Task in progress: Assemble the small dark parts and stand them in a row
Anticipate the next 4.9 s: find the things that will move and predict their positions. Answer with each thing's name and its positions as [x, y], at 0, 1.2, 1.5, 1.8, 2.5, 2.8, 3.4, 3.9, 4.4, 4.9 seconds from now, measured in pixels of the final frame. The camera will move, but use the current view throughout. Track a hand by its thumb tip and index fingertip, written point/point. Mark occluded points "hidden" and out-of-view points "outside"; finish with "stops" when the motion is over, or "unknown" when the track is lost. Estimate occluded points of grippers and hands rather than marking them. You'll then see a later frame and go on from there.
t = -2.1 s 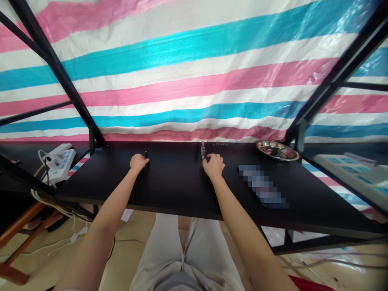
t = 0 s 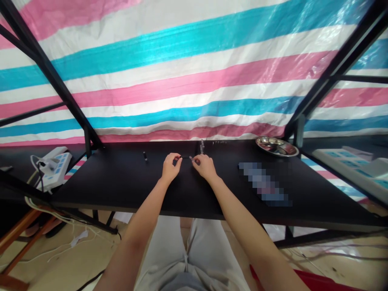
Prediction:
small black insert: [181, 158] [183, 162] [182, 162] [180, 160] [151, 154] stops
small clear tube: [192, 158] [188, 161] [186, 162] [182, 161] [151, 157] stops
left hand: [180, 158]/[180, 157] [187, 164]/[186, 161] [186, 164]/[184, 162] [184, 161]/[182, 163] [153, 158]/[151, 157] [153, 159]/[151, 158] [152, 158]/[150, 158] [152, 159]/[150, 159] [182, 161]/[181, 156] [192, 158]/[198, 148]
right hand: [194, 161]/[193, 162] [190, 164]/[190, 164] [188, 164]/[188, 164] [187, 164]/[186, 164] [188, 163]/[187, 163] [189, 163]/[187, 163] [190, 163]/[188, 163] [195, 159]/[193, 159] [205, 159]/[204, 158] [205, 159]/[203, 157]

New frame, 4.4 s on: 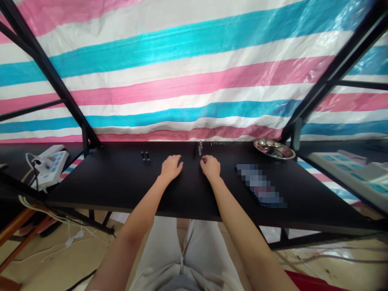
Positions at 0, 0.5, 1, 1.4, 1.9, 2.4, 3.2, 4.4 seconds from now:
small black insert: hidden hidden [188, 155] [188, 157] [172, 158] [176, 158] [175, 157] [177, 161]
small clear tube: hidden hidden hidden [201, 154] [200, 153] [187, 153] [183, 157] [180, 161]
left hand: [180, 163]/[179, 157] [190, 160]/[196, 149] [187, 158]/[188, 157] [189, 159]/[190, 158] [176, 159]/[174, 159] [174, 157]/[172, 159] [172, 155]/[172, 157] [181, 163]/[179, 164]
right hand: [203, 160]/[201, 160] [202, 161]/[201, 159] [197, 160]/[198, 156] [197, 159]/[197, 155] [195, 159]/[198, 154] [188, 160]/[186, 159] [189, 158]/[187, 156] [182, 164]/[181, 162]

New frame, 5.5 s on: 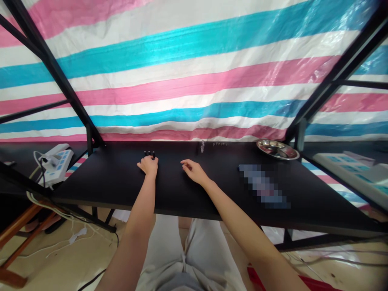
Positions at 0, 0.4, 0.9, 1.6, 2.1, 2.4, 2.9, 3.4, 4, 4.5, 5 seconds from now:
small clear tube: hidden hidden hidden hidden hidden hidden [202, 149] [202, 148] [195, 149] [189, 151] [188, 152]
left hand: [155, 158]/[154, 158] [156, 158]/[154, 158] [156, 157]/[155, 158] [183, 158]/[184, 155] [198, 153]/[201, 144] [197, 151]/[197, 151] [182, 156]/[182, 155] [183, 159]/[183, 158] [180, 156]/[178, 156] [178, 155]/[177, 155] [176, 154]/[176, 155]
right hand: [184, 167]/[181, 164] [184, 166]/[181, 164] [185, 166]/[182, 163] [200, 159]/[197, 158] [204, 160]/[202, 155] [204, 160]/[202, 153] [198, 157]/[200, 153] [198, 155]/[199, 150] [196, 157]/[192, 155] [195, 153]/[194, 152] [195, 151]/[194, 152]

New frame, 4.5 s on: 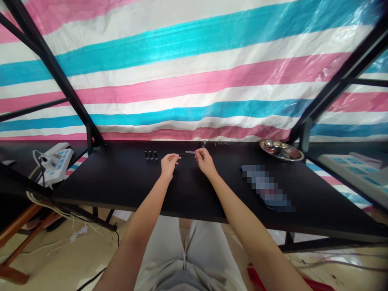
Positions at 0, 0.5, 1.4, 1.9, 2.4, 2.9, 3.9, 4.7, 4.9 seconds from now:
small black insert: [182, 154] [181, 153] [185, 158] [183, 157] [180, 153] [164, 153] [160, 154] stops
small clear tube: [190, 152] [190, 152] [190, 156] [186, 157] [180, 157] [164, 157] stops
left hand: [179, 155]/[178, 156] [178, 154]/[177, 155] [185, 157]/[184, 158] [188, 159]/[186, 157] [184, 157]/[181, 158] [166, 157]/[165, 156] [163, 159]/[160, 159] [196, 157]/[198, 146] [197, 153]/[201, 142]
right hand: [197, 153]/[196, 153] [197, 152]/[196, 152] [194, 155]/[192, 154] [189, 156]/[189, 157] [185, 160]/[187, 159] [186, 159]/[187, 158] [188, 158]/[189, 158] [204, 157]/[204, 153] [202, 157]/[203, 153]

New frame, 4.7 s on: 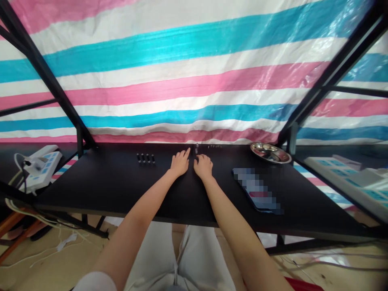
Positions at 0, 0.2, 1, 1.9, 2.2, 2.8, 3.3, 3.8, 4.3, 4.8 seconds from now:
small black insert: hidden hidden [175, 157] [176, 156] [176, 155] [179, 157] [180, 159] [178, 159] [176, 157] [159, 156]
small clear tube: [196, 150] [196, 150] [197, 151] [186, 152] [184, 155] [185, 157] [184, 158] [183, 158] [178, 160] [158, 159]
left hand: [188, 161]/[190, 149] [189, 156]/[193, 145] [177, 157]/[177, 157] [172, 157]/[172, 158] [173, 158]/[172, 158] [177, 159]/[176, 158] [180, 160]/[178, 160] [181, 162]/[179, 160] [180, 162]/[179, 163] [160, 161]/[158, 160]
right hand: [196, 160]/[196, 156] [194, 160]/[195, 156] [190, 157]/[194, 152] [190, 158]/[187, 156] [190, 156]/[188, 155] [190, 156]/[189, 155] [189, 158]/[186, 156] [186, 159]/[183, 157] [182, 161]/[179, 158] [183, 161]/[180, 158]

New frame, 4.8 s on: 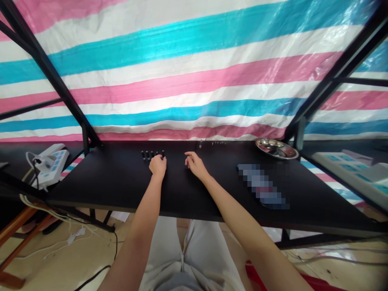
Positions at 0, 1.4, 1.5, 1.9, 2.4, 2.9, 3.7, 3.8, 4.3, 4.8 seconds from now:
small black insert: hidden hidden hidden hidden hidden [191, 146] [183, 156] stops
small clear tube: [200, 145] [200, 145] [200, 145] [200, 145] [199, 143] [193, 146] [187, 157] stops
left hand: [165, 157]/[163, 157] [165, 159]/[163, 159] [165, 159]/[164, 160] [176, 161]/[174, 165] [189, 167]/[187, 170] [187, 163]/[186, 165] [181, 157]/[183, 154] [181, 155]/[182, 153] [185, 157]/[186, 153] [184, 157]/[184, 154]
right hand: [188, 157]/[185, 155] [187, 159]/[184, 159] [187, 159]/[184, 159] [195, 154]/[193, 153] [195, 147]/[203, 144] [189, 147]/[190, 148] [186, 159]/[185, 158] stops

